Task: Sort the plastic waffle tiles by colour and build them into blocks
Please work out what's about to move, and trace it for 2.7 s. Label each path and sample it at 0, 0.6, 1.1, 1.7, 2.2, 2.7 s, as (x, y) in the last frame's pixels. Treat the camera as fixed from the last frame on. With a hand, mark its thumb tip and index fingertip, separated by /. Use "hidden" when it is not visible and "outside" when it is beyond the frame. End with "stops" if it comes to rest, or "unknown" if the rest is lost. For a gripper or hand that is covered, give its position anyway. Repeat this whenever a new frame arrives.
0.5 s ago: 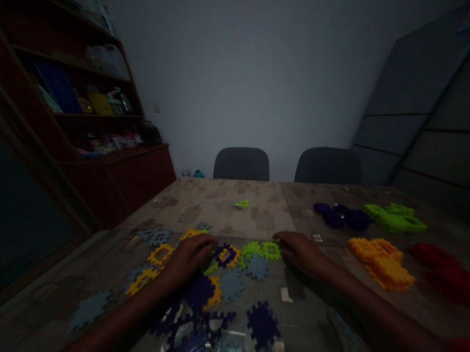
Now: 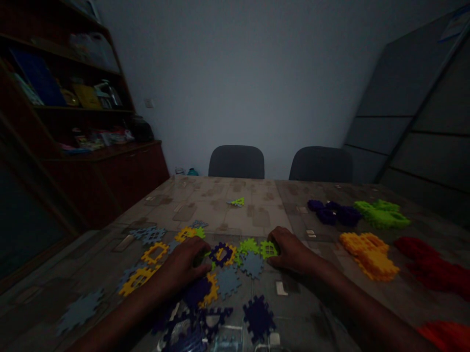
green square window tile: (269, 250) (282, 288) (286, 325) (282, 323) (282, 340) (283, 344)
solid green square tile: (249, 247) (249, 247) (252, 244) (261, 264) hidden hidden
green square frame tile: hidden hidden hidden hidden (239, 265) (252, 257)
solid grey-blue square tile: (252, 265) (252, 265) (252, 265) (260, 281) (257, 294) (253, 309)
left hand: (208, 263)/(210, 254) (213, 259)/(221, 246) (251, 248)/(248, 239) (252, 258)/(263, 259) (243, 299)/(265, 295) outside
right hand: (271, 262)/(269, 246) (285, 284)/(278, 284) (294, 344)/(274, 307) (286, 346)/(274, 307) outside/(278, 324) outside/(281, 331)

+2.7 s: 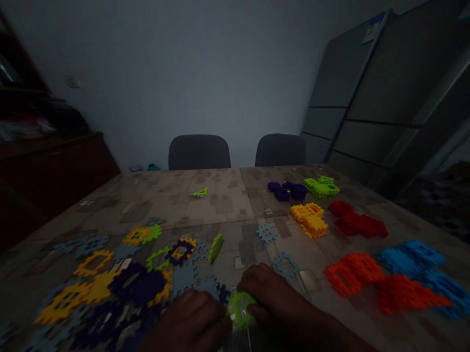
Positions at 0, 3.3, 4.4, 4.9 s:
green triangle tile: (201, 193) (206, 198) (198, 217) (198, 217)
solid grey-blue square tile: (209, 288) (206, 306) stops
left hand: (221, 331)/(232, 324) (210, 205)/(208, 200) (208, 337)/(210, 327) (154, 240)/(154, 235)
right hand: (253, 313)/(237, 299) (258, 294)/(249, 302) unknown

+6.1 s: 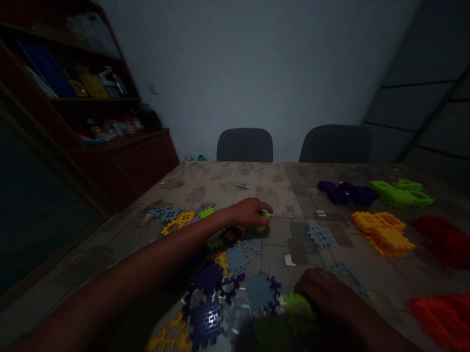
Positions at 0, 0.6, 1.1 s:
green square frame tile: (263, 219) (263, 243) (264, 243)
left hand: (268, 225)/(270, 217) (244, 242)/(250, 232) (255, 255)/(268, 235)
right hand: (314, 331)/(296, 299) (314, 328)/(292, 279) (297, 306)/(299, 297)

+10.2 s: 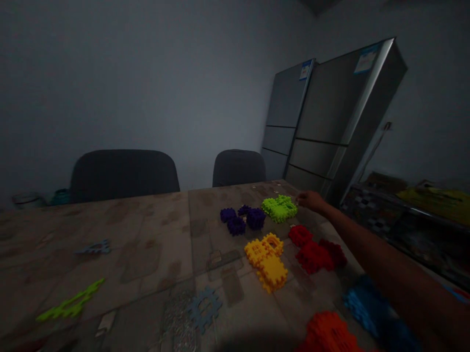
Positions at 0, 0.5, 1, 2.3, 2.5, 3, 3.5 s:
solid green square tile: hidden outside outside outside (105, 348) outside hidden
small grey-blue tile: hidden outside outside (114, 305) (126, 300) (114, 333) outside

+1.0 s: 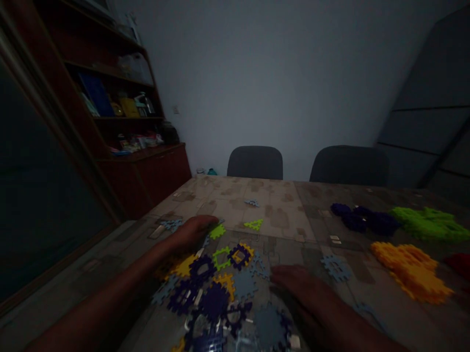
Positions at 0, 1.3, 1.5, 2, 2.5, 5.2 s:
solid green square tile: (217, 232) (255, 255) (259, 254) (272, 268) hidden (418, 224)
small grey-blue tile: (220, 222) (260, 236) (266, 236) (261, 250) (227, 242) hidden
left hand: (217, 229)/(217, 223) (257, 260)/(269, 232) (262, 259)/(273, 231) (260, 250)/(260, 238) (238, 231)/(237, 231) unknown
right hand: (289, 299)/(265, 279) (266, 243)/(266, 246) (267, 244)/(269, 244) (280, 251)/(284, 254) unknown

